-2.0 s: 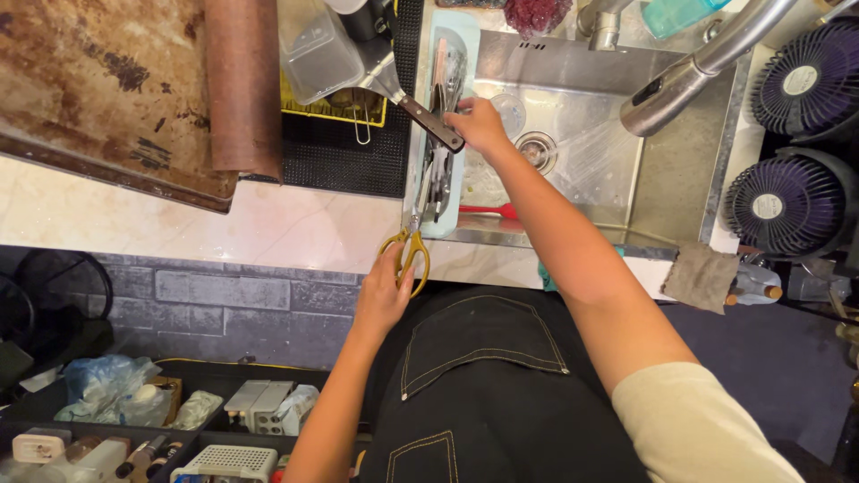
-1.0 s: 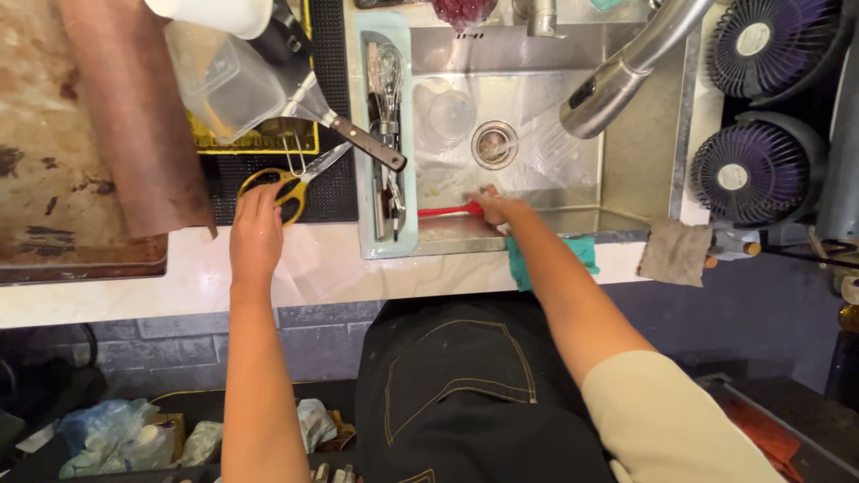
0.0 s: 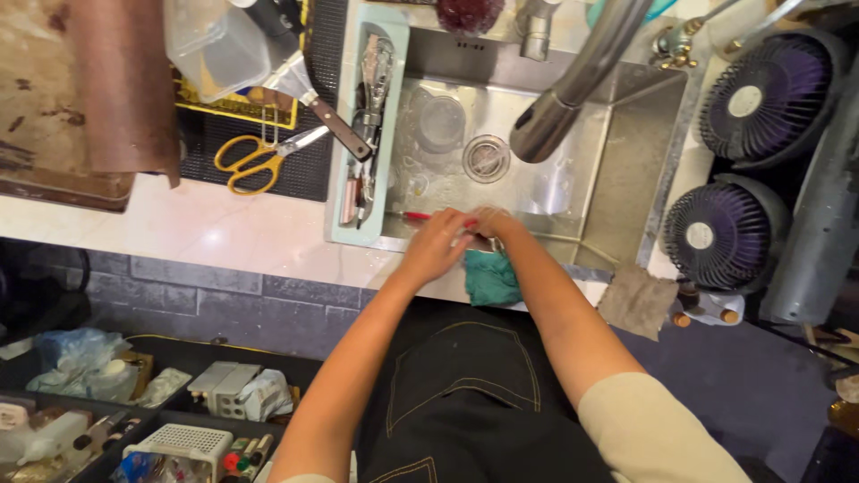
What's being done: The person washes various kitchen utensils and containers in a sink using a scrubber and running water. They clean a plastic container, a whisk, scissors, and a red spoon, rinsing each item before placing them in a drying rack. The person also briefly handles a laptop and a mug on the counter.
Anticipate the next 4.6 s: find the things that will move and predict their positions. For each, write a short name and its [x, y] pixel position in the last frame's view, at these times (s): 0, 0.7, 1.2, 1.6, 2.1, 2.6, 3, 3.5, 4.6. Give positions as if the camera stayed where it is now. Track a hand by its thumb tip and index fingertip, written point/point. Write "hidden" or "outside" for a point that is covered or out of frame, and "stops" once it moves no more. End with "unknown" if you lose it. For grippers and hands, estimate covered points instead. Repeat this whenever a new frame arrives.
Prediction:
red silicone brush: [443, 219] [492, 141] [510, 163] [545, 154] [551, 168] [562, 165] [530, 164] [537, 158] [352, 187]
left hand: [472, 238]/[476, 216] [485, 161]/[487, 166] [511, 170]/[515, 159] [558, 156]/[547, 151] [528, 167]/[518, 148] [528, 145]/[529, 140] [513, 153]/[506, 154] [500, 163]/[488, 156] [345, 236]/[339, 214]
right hand: [466, 235]/[473, 225] [479, 154]/[487, 126] [517, 153]/[515, 152] [601, 153]/[580, 148] [601, 168]/[583, 164] [608, 169]/[592, 162] [559, 159]/[549, 154] [585, 151]/[574, 152] [458, 165]/[437, 112]

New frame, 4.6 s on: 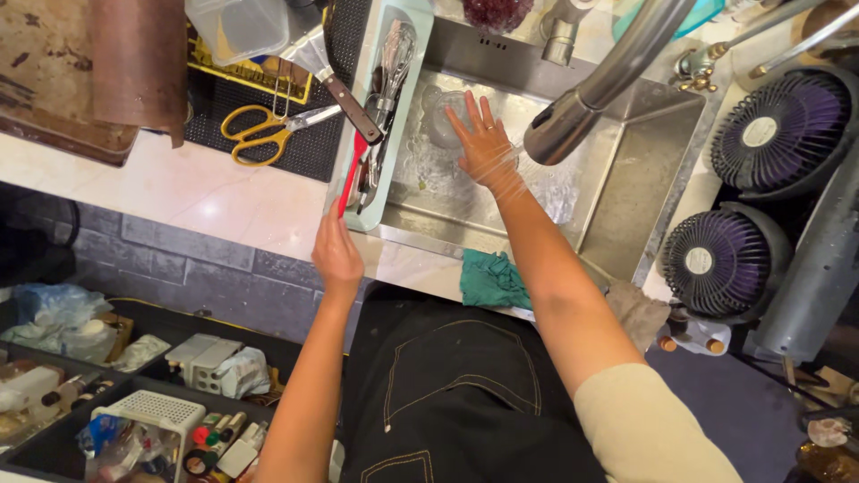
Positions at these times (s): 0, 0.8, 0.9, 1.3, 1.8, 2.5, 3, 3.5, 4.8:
red silicone brush: [353, 170] [367, 150] stops
clear plastic jar: [447, 118] [499, 178] [504, 177] [523, 190] [542, 134] [492, 164] [537, 180] [529, 131] [488, 184]
left hand: [341, 220]/[337, 196] [484, 193]/[463, 169] [502, 182]/[469, 157] [547, 216]/[512, 151] [569, 180]/[529, 105] [512, 202]/[481, 124] [553, 213]/[530, 144] [544, 174]/[517, 94] [505, 200]/[483, 140]
right hand: [462, 163]/[447, 107] [512, 202]/[547, 171] [510, 214]/[551, 178] [507, 232]/[548, 197] [506, 231]/[532, 198] [504, 230]/[527, 196] [504, 231]/[518, 217] [507, 229]/[529, 195] [507, 229]/[527, 199]

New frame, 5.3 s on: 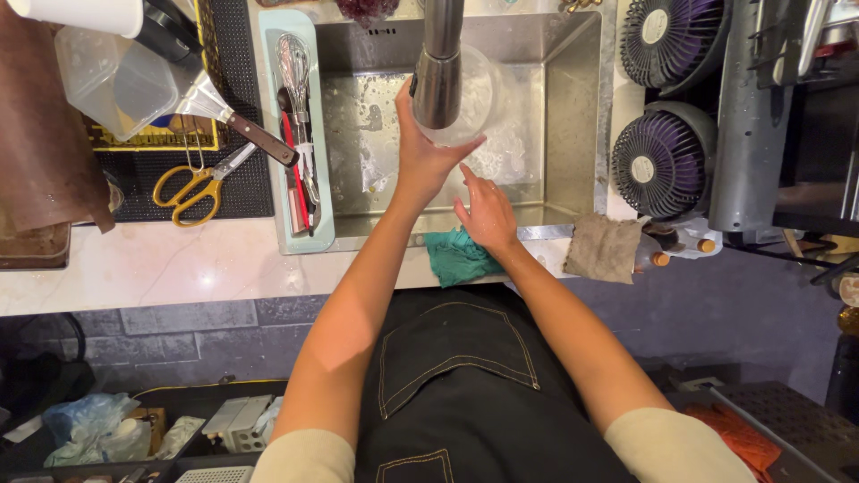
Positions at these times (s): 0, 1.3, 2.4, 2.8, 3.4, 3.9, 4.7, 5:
clear plastic jar: [454, 97] [376, 161] [460, 142] [454, 115] [424, 153] [400, 161] [451, 145] [466, 144]
left hand: [482, 140]/[421, 76] [421, 167]/[433, 134] [465, 171]/[429, 115] [476, 153]/[417, 86] [421, 172]/[412, 144] [409, 199]/[375, 148] [426, 125]/[423, 106] [471, 105]/[452, 86]
right hand: [457, 201]/[465, 165] [457, 198]/[464, 163] [457, 197]/[472, 190] [457, 199]/[466, 170] [414, 125]/[433, 131] [408, 135]/[411, 152] [506, 114]/[493, 136] [509, 130]/[494, 143]

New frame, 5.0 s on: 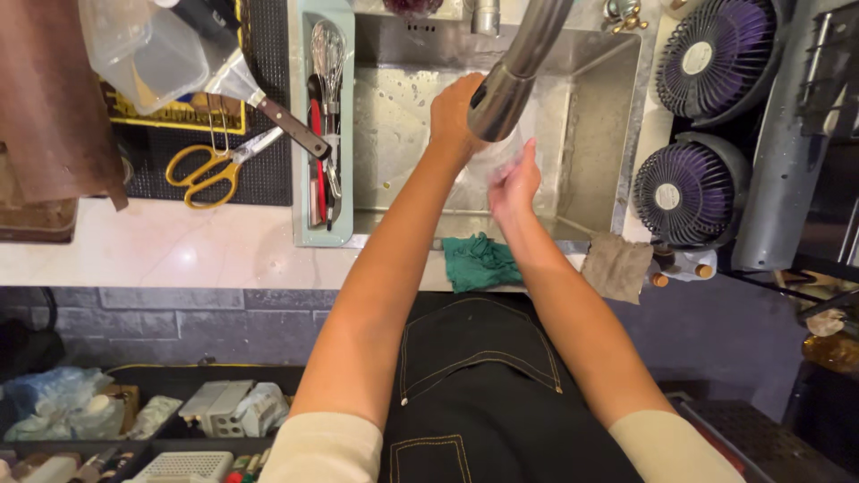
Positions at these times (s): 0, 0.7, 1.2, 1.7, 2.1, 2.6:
clear plastic jar: [494, 150] [450, 147] [456, 129] [426, 132] [431, 139] [443, 157]
left hand: [509, 113]/[491, 91] [452, 113]/[463, 102] [457, 175]/[443, 98] [448, 166]/[434, 100] [438, 169]/[436, 105] [442, 164]/[420, 127]
right hand: [536, 139]/[519, 151] [503, 110]/[485, 109] [477, 134]/[468, 135] [415, 143]/[408, 131] [424, 144]/[414, 146] [439, 108]/[445, 122]

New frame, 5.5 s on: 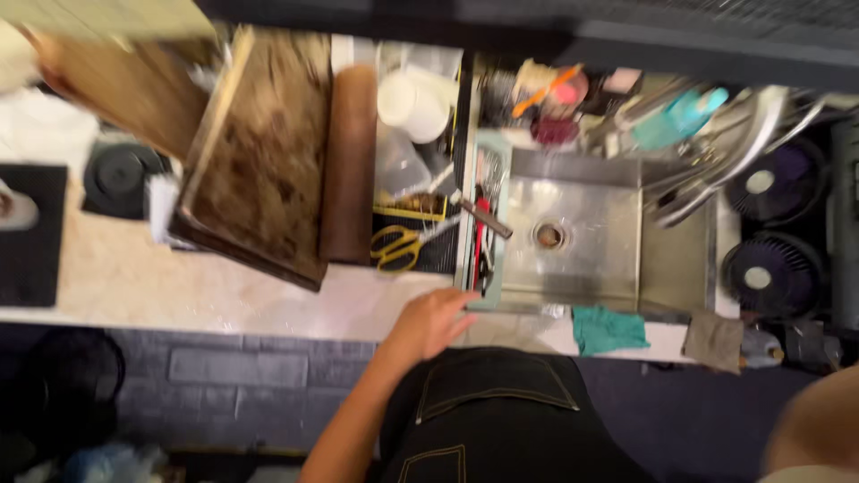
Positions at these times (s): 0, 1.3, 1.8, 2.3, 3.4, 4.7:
yellow-handled scissors: [411, 243] [328, 376] [192, 341] outside hidden hidden
left hand: [467, 318]/[469, 297] [241, 437]/[243, 422] [147, 452]/[141, 439] outside outside outside
right hand: [604, 143]/[605, 82] [317, 387]/[311, 383] [170, 366]/[178, 362] outside outside outside

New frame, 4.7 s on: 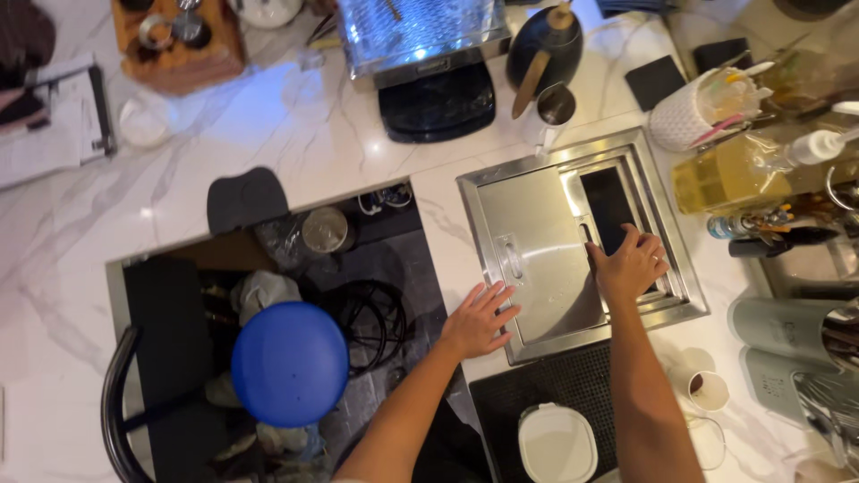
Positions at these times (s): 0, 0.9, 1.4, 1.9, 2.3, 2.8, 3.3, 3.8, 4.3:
blue swivel stool with black backrest: [290, 364] [290, 364] [272, 376] [269, 377] [215, 444] outside outside hidden hidden
steel sliding ice bin lid: [561, 248] [506, 236] hidden hidden hidden hidden hidden hidden hidden
left hand: [509, 333]/[515, 307] [323, 470]/[322, 451] outside outside outside outside outside outside outside
right hand: [589, 246]/[619, 229] [439, 283]/[436, 265] [210, 466]/[211, 443] [311, 472]/[292, 459] outside outside outside outside outside

